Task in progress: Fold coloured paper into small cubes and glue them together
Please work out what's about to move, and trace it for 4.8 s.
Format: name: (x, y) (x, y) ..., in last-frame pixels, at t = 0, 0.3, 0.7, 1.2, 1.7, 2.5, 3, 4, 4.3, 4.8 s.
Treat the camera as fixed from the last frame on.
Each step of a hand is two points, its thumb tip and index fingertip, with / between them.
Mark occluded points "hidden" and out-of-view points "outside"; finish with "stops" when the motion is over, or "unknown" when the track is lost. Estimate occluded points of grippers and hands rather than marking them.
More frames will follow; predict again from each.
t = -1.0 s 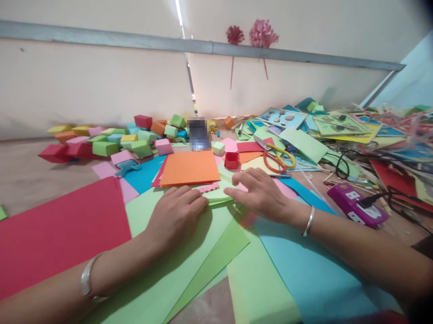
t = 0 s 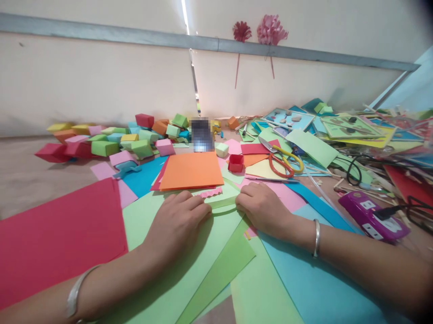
left hand: (205, 208)/(204, 219) (209, 209)/(214, 215) (207, 210)/(215, 216) (206, 208)/(206, 219) (205, 212)/(213, 218) (206, 213)/(219, 214) (210, 213)/(220, 214) (198, 209)/(202, 212) (197, 211)/(193, 217) (198, 212)/(199, 217)
right hand: (240, 200)/(240, 208) (233, 202)/(236, 211) (229, 207)/(231, 213) (235, 201)/(241, 203) (235, 202)/(245, 204) (246, 199)/(251, 200) (231, 213)/(232, 214) (230, 213)/(233, 214) (231, 213)/(233, 216) (232, 212)/(235, 216)

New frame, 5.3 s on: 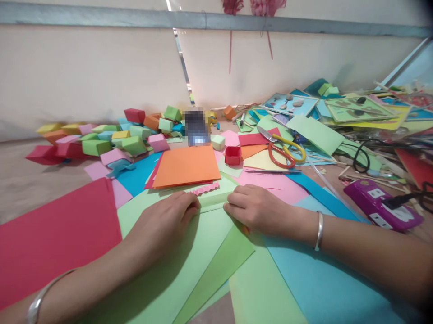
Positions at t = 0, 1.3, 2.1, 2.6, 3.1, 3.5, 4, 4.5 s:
light green paper strip: (214, 201) (214, 202) (216, 199) (216, 199) (215, 199) (217, 194) (219, 201) (220, 216)
left hand: (192, 205)/(192, 216) (200, 220)/(203, 221) (182, 225)/(195, 226) (186, 221)/(193, 225) (183, 229)/(196, 227) (194, 223)/(195, 228) (207, 209)/(208, 214) (204, 212)/(210, 216)
right hand: (230, 208)/(235, 212) (227, 213)/(213, 208) (247, 200)/(258, 207) (249, 198)/(259, 209) (247, 198)/(258, 209) (247, 196)/(242, 204) (233, 219)/(215, 220) (236, 200)/(240, 209)

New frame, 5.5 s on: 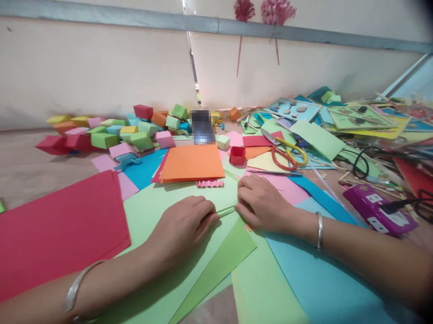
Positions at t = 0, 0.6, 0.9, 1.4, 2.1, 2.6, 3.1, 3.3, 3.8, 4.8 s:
light green paper strip: (226, 212) (230, 207) (231, 206) (230, 208) (222, 210) (217, 214) (223, 211) (223, 211) (225, 208) (223, 213)
left hand: (213, 212)/(208, 223) (215, 212)/(223, 215) (216, 212)/(232, 212) (221, 214)/(231, 213) (189, 242)/(209, 230) (175, 246)/(185, 258) (199, 216)/(202, 228) (201, 214)/(201, 228) (213, 212)/(213, 213) (217, 210)/(217, 212)
right hand: (237, 200)/(243, 206) (239, 203)/(246, 200) (246, 201)/(252, 199) (241, 202)/(245, 212) (238, 208)/(247, 218) (238, 207)/(245, 217) (238, 207)/(245, 218) (238, 206)/(244, 217) (239, 198)/(240, 206) (231, 205)/(234, 212)

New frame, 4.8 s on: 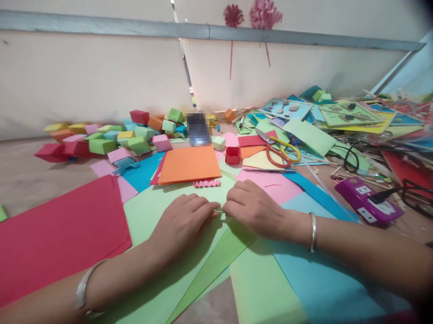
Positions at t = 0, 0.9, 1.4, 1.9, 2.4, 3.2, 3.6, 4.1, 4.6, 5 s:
light green paper strip: (221, 211) (221, 200) (221, 202) (221, 215) (223, 221) (223, 222) (223, 212) (222, 193) (221, 186) (234, 210)
left hand: (214, 208)/(215, 210) (209, 202)/(210, 200) (209, 204)/(213, 205) (215, 213)/(216, 218) (214, 218)/(225, 216) (217, 217)/(216, 225) (214, 210)/(213, 218) (206, 196)/(204, 204) (201, 188)/(198, 194) (225, 199)/(226, 210)
right hand: (228, 202)/(231, 209) (236, 191)/(236, 201) (231, 201)/(231, 205) (225, 215)/(224, 222) (230, 222)/(238, 233) (225, 221)/(236, 224) (233, 207)/(234, 213) (245, 186)/(243, 195) (246, 179)/(245, 188) (239, 187)/(237, 193)

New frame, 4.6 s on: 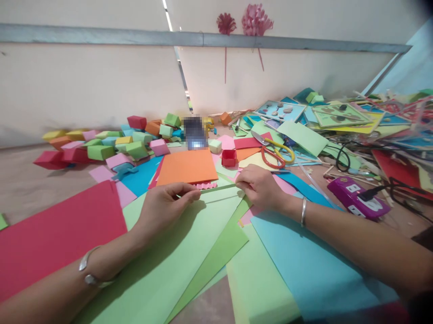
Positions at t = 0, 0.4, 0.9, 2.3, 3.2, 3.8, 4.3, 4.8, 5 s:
light green paper strip: (217, 188) (229, 211) (200, 198) (211, 221) (213, 220) (217, 222) (218, 222) (218, 211) (217, 208)
left hand: (198, 191)/(196, 196) (220, 200)/(222, 211) (218, 208)/(210, 223) (211, 201)/(209, 211) (219, 218)/(224, 210) (213, 230)/(224, 232) (218, 222)/(221, 223) (215, 220)/(216, 230) (211, 216)/(214, 227)
right hand: (242, 181)/(241, 190) (234, 189)/(233, 194) (222, 220)/(222, 220) (217, 234)/(221, 240) (220, 220)/(220, 224) (223, 213)/(219, 221) (224, 207)/(220, 210) (226, 202)/(225, 201) (227, 199)/(229, 196)

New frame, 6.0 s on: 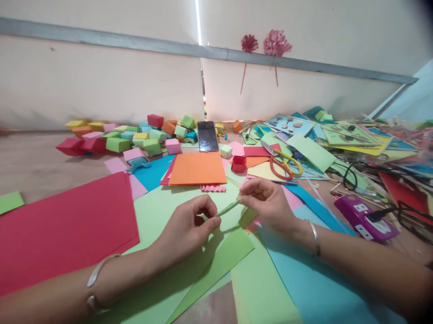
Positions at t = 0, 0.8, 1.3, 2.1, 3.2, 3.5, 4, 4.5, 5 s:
light green paper strip: (227, 209) (226, 227) (223, 204) (214, 205) (222, 202) stops
slim grey craft knife: (275, 181) (275, 181) (275, 181) (261, 174) (233, 210) stops
left hand: (225, 220)/(215, 221) (219, 222)/(216, 238) (223, 209)/(219, 206) (226, 207)/(220, 211) (223, 209)/(223, 215) (223, 209)/(224, 215) (225, 210)/(222, 215) (224, 209)/(225, 212) (226, 210)/(227, 208)
right hand: (237, 199)/(242, 194) (232, 216)/(237, 228) (232, 210)/(237, 217) (275, 174)/(268, 176) (231, 209)/(220, 199) stops

